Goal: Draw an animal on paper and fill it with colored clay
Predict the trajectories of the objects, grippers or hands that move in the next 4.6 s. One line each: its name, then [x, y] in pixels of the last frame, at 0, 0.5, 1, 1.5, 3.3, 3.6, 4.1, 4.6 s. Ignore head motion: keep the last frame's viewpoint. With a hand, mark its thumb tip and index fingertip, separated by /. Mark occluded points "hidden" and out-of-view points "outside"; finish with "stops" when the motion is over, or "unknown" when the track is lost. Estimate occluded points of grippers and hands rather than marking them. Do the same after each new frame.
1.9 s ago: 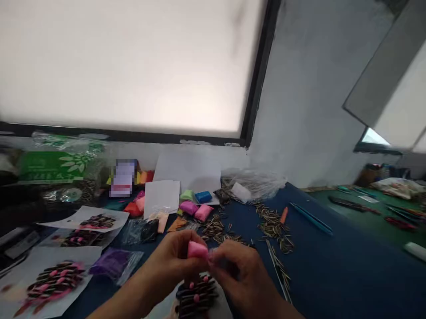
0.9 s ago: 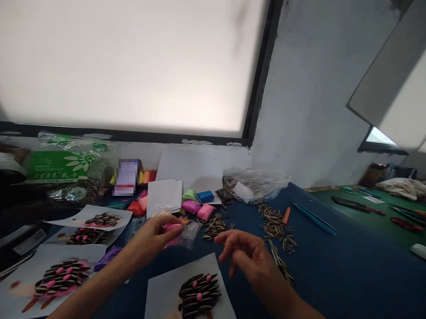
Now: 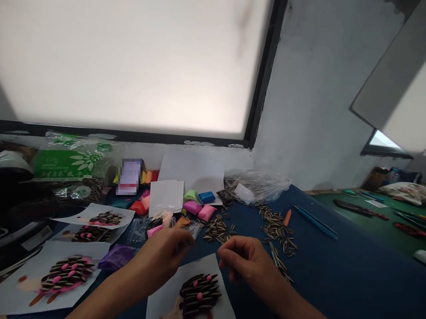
small pink clay ball: [219, 253] [216, 255] [215, 258] [220, 271] [217, 286] [216, 291] stops
left hand: [190, 241]/[194, 251] [180, 268]/[190, 259] outside/[190, 265] outside/[195, 264] outside/[191, 261] outside/[190, 263] outside/[191, 265] outside/[191, 259]
right hand: [214, 251]/[219, 260] [217, 256]/[214, 262] [220, 259]/[212, 266] [220, 268]/[221, 282] [221, 289]/[213, 291] [221, 292]/[214, 296] stops

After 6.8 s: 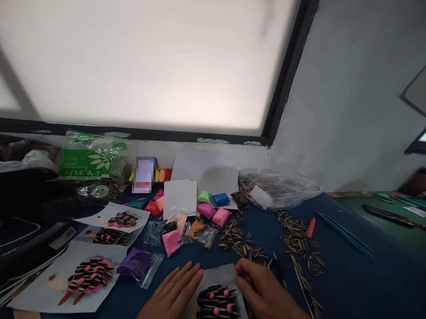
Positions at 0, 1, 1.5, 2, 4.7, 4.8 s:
hedgehog picture with purple clay and seeds: [213, 301] [206, 281] [125, 292] [137, 249] [74, 277] [74, 277]
small pink clay ball: [230, 307] [227, 277] [158, 279] [163, 245] hidden hidden
right hand: [232, 278]/[236, 288] [224, 269]/[225, 270] [168, 271]/[168, 268] [169, 244]/[173, 244] [144, 247]/[140, 229] [161, 253]/[152, 240]

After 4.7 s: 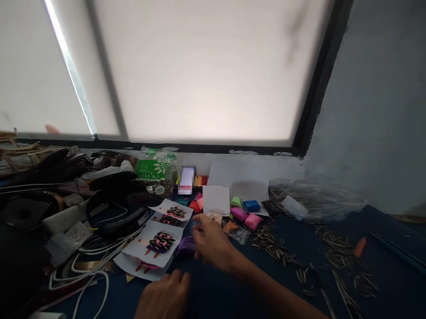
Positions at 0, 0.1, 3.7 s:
small white drawing sheet: [216, 200] [216, 200] [241, 218]
left hand: [166, 287]/[182, 287] [171, 274]/[188, 271] [228, 203]/[224, 212]
right hand: [194, 233]/[189, 220] [206, 239]/[199, 229] [263, 273]/[253, 256]

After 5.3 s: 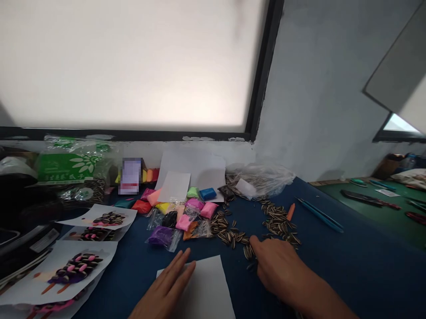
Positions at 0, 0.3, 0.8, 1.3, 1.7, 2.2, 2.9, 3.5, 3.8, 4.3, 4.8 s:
small white drawing sheet: [200, 291] [200, 292] [195, 302] [186, 301] stops
black pen: hidden [243, 280] [208, 274] [204, 269] [201, 272] [197, 268] [193, 273] [193, 274] [193, 274] [195, 278] [195, 284]
left hand: [191, 316]/[198, 262] outside/[191, 267] outside/[183, 259] outside/[179, 261] outside/[181, 260] outside/[178, 260] outside/[180, 260] outside/[181, 259] outside/[179, 261] outside/[179, 261] outside/[181, 264]
right hand: [269, 262]/[254, 254] [242, 261]/[230, 263] [187, 277]/[192, 287] [187, 273]/[191, 284] [181, 279]/[185, 288] [180, 277]/[182, 286] [174, 283]/[178, 299] [175, 282]/[176, 293] [176, 284]/[176, 297] [174, 290]/[174, 295] [176, 296]/[170, 299]

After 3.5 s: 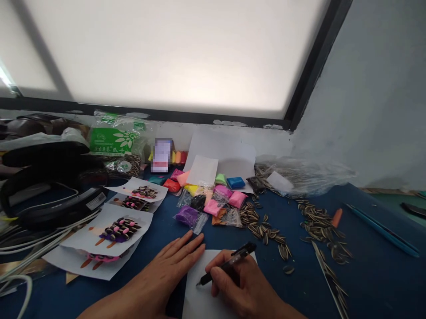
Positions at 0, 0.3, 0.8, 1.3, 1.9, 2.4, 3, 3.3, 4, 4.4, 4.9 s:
black pen: [226, 264] [226, 264] [228, 269] [228, 275] [228, 274] [229, 274] [234, 272] [236, 272] [233, 276] [233, 274] [237, 273]
left hand: outside/[212, 246] [193, 316]/[212, 247] [190, 316]/[211, 247] outside/[212, 251] outside/[212, 251] outside/[213, 249] outside/[212, 250] outside/[211, 249] outside/[211, 249] outside/[211, 249] outside/[211, 249]
right hand: [208, 268]/[207, 278] [209, 270]/[207, 281] [207, 275]/[204, 279] [208, 282]/[199, 281] [209, 281]/[202, 285] [212, 281]/[206, 284] [218, 276]/[211, 284] [219, 277]/[213, 283] [212, 283]/[206, 283] [216, 281]/[211, 286] [218, 278]/[214, 284]

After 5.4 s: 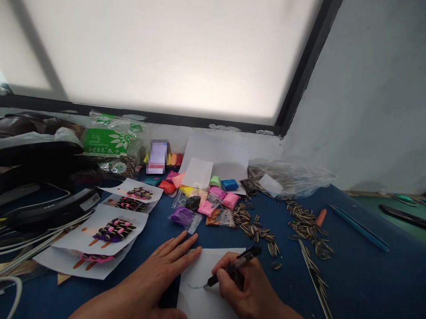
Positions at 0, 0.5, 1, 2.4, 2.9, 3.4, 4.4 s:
black pen: [232, 268] [233, 268] [234, 271] [235, 267] [236, 263] [238, 261] [249, 258]
right hand: [215, 269]/[211, 279] [216, 270]/[213, 278] [216, 272]/[211, 279] [217, 266]/[213, 277] [218, 262]/[214, 273] [220, 259]/[216, 272] [231, 254]/[237, 282]

